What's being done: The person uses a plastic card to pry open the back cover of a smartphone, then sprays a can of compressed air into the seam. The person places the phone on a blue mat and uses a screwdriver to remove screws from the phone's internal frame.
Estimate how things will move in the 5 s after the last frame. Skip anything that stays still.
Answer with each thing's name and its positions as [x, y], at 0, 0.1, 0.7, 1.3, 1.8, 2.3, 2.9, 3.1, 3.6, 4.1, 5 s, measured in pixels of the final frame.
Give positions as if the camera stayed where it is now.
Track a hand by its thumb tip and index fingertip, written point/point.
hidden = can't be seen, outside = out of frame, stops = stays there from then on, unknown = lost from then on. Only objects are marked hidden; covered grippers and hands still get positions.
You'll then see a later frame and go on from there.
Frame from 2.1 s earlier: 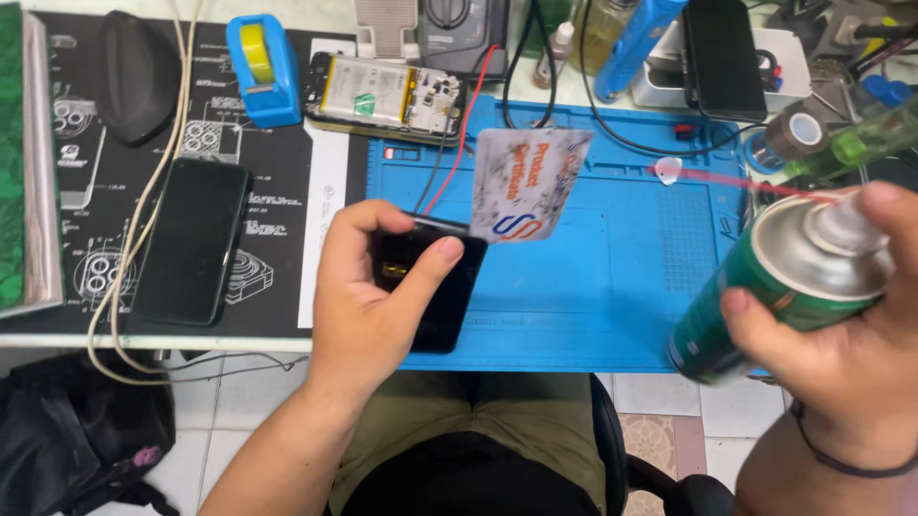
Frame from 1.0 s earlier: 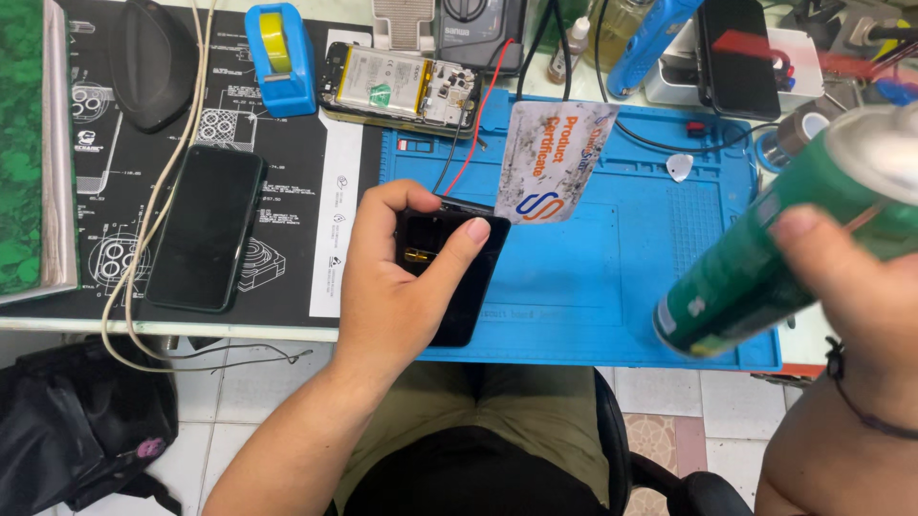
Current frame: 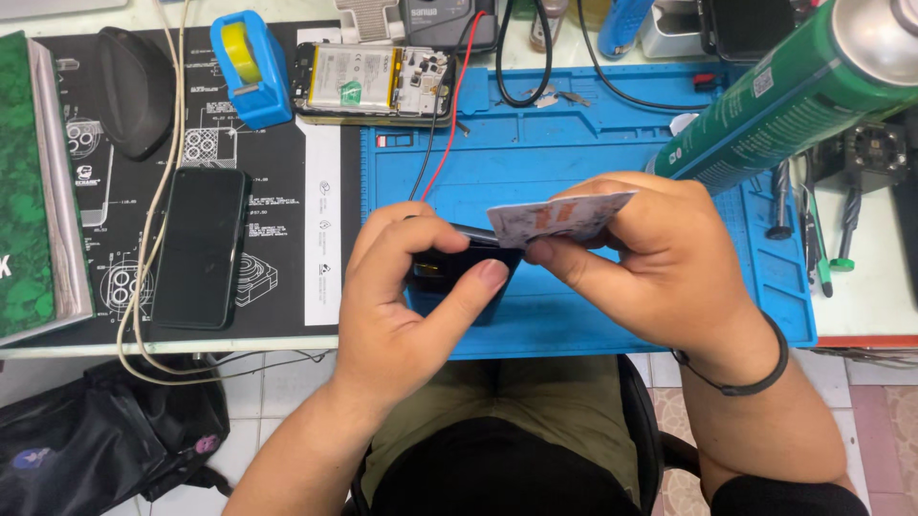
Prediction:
white plastic card: [559, 218] [560, 220] [557, 235] [581, 231] [573, 242] [599, 182] [591, 206] [591, 206] [591, 206] [591, 206] [575, 206]
black smartphone body: [459, 272] [460, 264] [460, 266] [456, 253] [462, 256] [462, 255] [467, 229] [454, 245] [429, 266] [296, 365] [411, 320]
dark phone back cover: [459, 280] [460, 273] [459, 278] [452, 263] [460, 267] [463, 261] [476, 238] [492, 233] [569, 237] [367, 219] [305, 220]
left hand: [488, 275]/[451, 245] [496, 275]/[463, 250] [498, 282]/[464, 257] [473, 271]/[452, 227] [474, 282]/[432, 225] [466, 245]/[429, 219] [435, 187]/[433, 173] [404, 200]/[402, 171] [408, 238]/[363, 188] [248, 347]/[168, 306] [362, 287]/[328, 265]
right hand: [537, 248]/[543, 227] [536, 247]/[545, 230] [531, 256]/[545, 240] [534, 258]/[538, 237] [531, 250]/[538, 229] [570, 227]/[587, 192] [451, 310]/[514, 204] [499, 302]/[501, 225] [603, 262]/[561, 235] [386, 240]/[388, 206] [568, 248]/[581, 189]

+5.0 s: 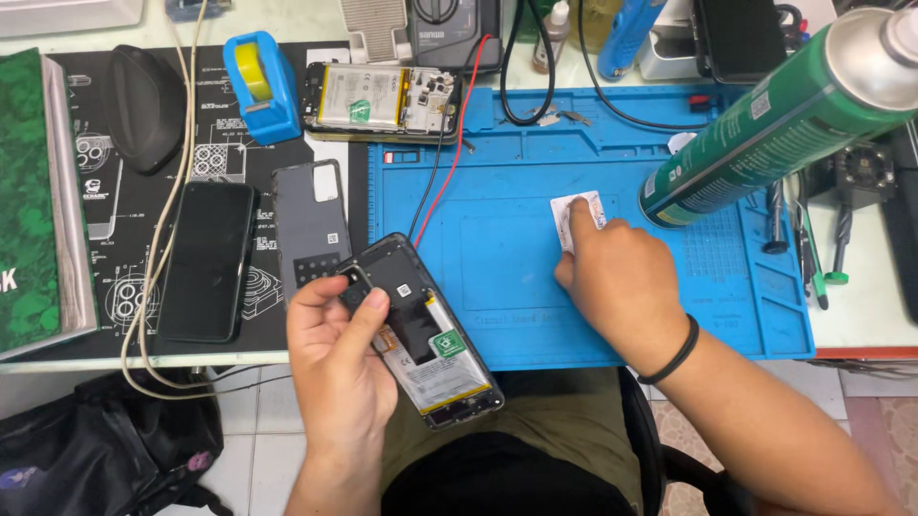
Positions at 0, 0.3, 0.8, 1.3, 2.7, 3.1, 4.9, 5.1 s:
green spray can: [775, 132] [775, 132] [775, 132] [775, 132] [863, 168] outside hidden hidden
white plastic card: [577, 219] [566, 219] [560, 193] [565, 124] stops
black smartphone body: [420, 333] [420, 336] [418, 349] [443, 305] [521, 291] [521, 285] stops
blue electric screwdriver: [630, 36] [630, 36] [630, 36] [630, 36] [630, 36] [630, 36] hidden [753, 196]
left hand: [372, 299]/[337, 277] [381, 303]/[347, 281] [382, 317]/[353, 299] [402, 282]/[352, 252] [499, 327]/[467, 248] [501, 321]/[468, 246] [513, 317]/[474, 242] [513, 320]/[471, 234]
right hand: [571, 261]/[583, 203] [579, 251]/[558, 187] [577, 226]/[579, 224] [495, 320]/[505, 258] [765, 213]/[862, 165] outside unknown

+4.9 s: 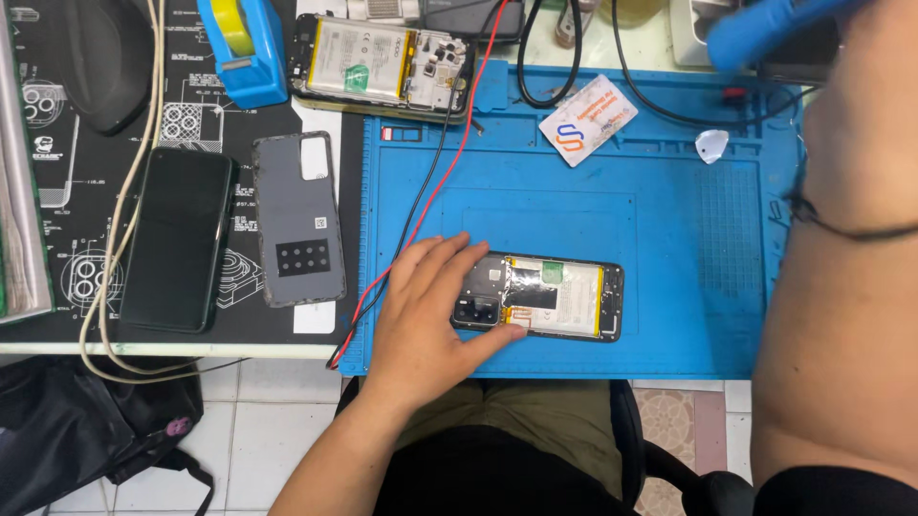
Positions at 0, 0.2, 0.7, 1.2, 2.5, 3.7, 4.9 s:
black smartphone body: [534, 295] [534, 295] [534, 295] [524, 292] [519, 295] [519, 295] [504, 277]
blue electric screwdriver: hidden [793, 222] [705, 491] [661, 498] [646, 472] [655, 467] [667, 433]
left hand: [516, 333]/[479, 250] [516, 336]/[476, 241] [515, 337]/[480, 255] [593, 410]/[620, 328] [589, 419]/[626, 333] [589, 415]/[629, 328] [565, 374]/[603, 316]

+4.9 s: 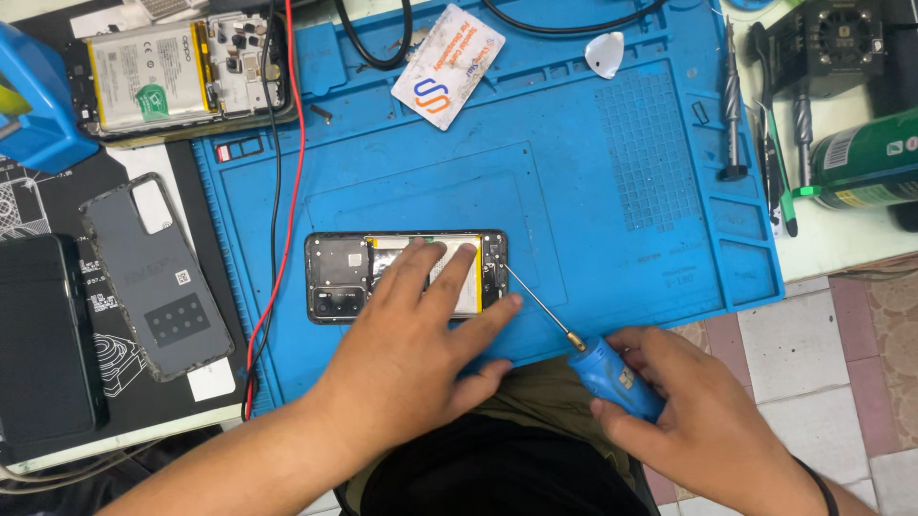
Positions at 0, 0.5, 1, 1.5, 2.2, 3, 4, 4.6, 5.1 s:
black smartphone body: [407, 275] [406, 276] [406, 277] [405, 277] [403, 278] [403, 281] [404, 286] [423, 229] [420, 236]
blue electric screwdriver: [628, 394] [615, 393] [609, 393] [609, 410] [603, 440] [593, 450] [685, 408] [654, 454] [616, 454]
left hand: [492, 368]/[515, 296] [537, 397]/[532, 293] [545, 396]/[522, 279] [542, 397]/[529, 282] [514, 420]/[517, 315] [512, 415]/[513, 316] [469, 359]/[476, 222] [420, 323]/[489, 283] [425, 362]/[429, 302]
right hand: [599, 404]/[608, 345] [587, 401]/[601, 353] [581, 396]/[597, 349] [581, 403]/[592, 352] [573, 438]/[591, 396] [564, 437]/[580, 396] [669, 397]/[690, 345] [634, 451]/[635, 391] [601, 460]/[596, 395]

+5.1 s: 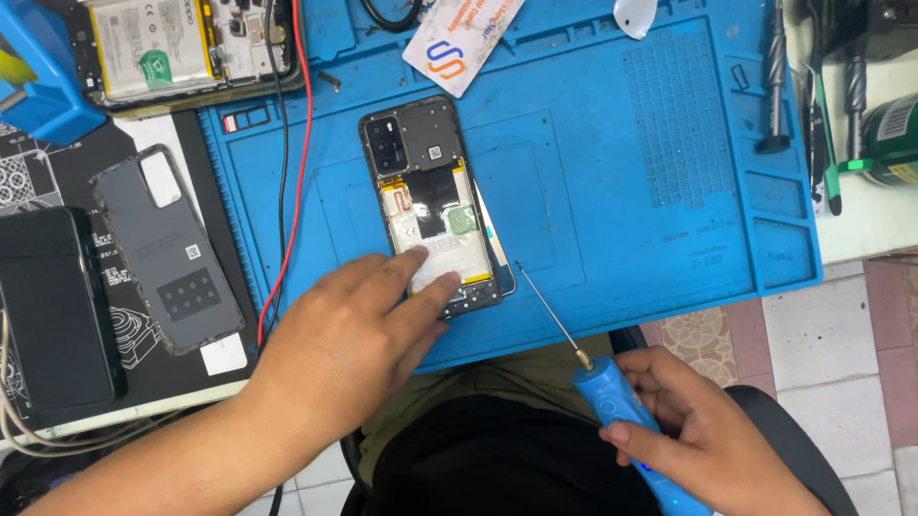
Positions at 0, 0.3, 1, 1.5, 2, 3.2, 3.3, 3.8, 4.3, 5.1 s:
blue electric screwdriver: [631, 433] [629, 437] [609, 446] [597, 451] [608, 440] [597, 455] [595, 455] [591, 447] stops
left hand: [438, 337]/[444, 277] [469, 353]/[469, 301] [517, 400]/[528, 327] [512, 402]/[531, 332] [519, 404]/[535, 322] [516, 401]/[531, 323] [514, 400]/[528, 322] [517, 395]/[524, 311] [515, 394]/[523, 315] [516, 392]/[521, 307]
right hand: [615, 438]/[612, 374] [609, 426]/[601, 370] [590, 434]/[571, 386] [581, 442]/[561, 384] [594, 436]/[579, 386] [580, 443]/[570, 381] [578, 444]/[569, 380] [575, 432]/[557, 380] [568, 443]/[558, 380] [573, 432]/[562, 386]

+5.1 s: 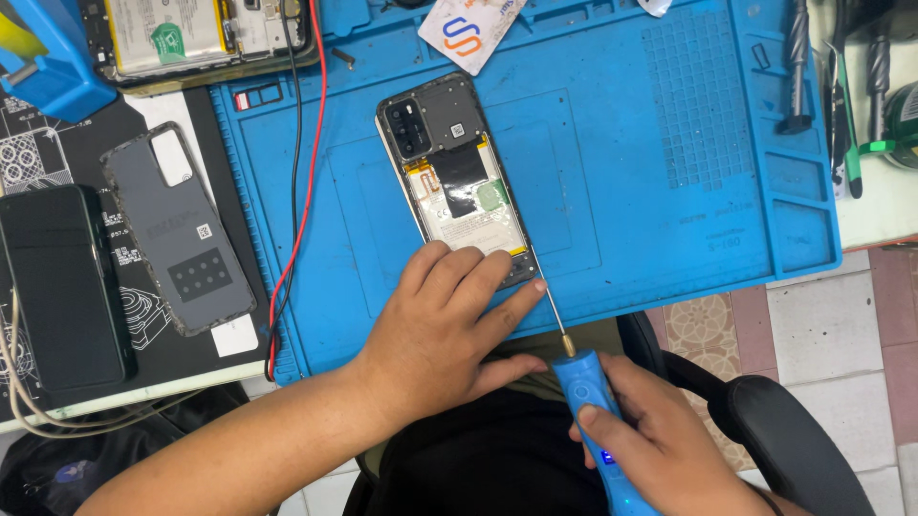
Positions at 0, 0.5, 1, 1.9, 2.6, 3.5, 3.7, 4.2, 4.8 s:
black smartphone body: [455, 185] [454, 186] [455, 188] [462, 192] [462, 192] [460, 206] [452, 210] [484, 240] [510, 253]
blue electric screwdriver: [598, 433] [596, 428] [594, 429] [645, 425] [720, 350] [558, 219] [561, 280] [612, 263] [643, 237]
left hand: [532, 373]/[539, 287] [532, 363]/[531, 282] [532, 355]/[542, 286] [476, 441]/[483, 412] [288, 147]/[234, 98] [491, 320]/[445, 274] [395, 149]/[357, 121] [428, 263]/[372, 196] [458, 296]/[389, 219]
right hand: [586, 417]/[574, 372] [581, 412]/[572, 358] [577, 408]/[570, 359] [630, 457]/[615, 408] [673, 307]/[665, 267] [508, 258]/[535, 178] [494, 315]/[544, 214] [570, 318]/[573, 210] [623, 277]/[595, 201]

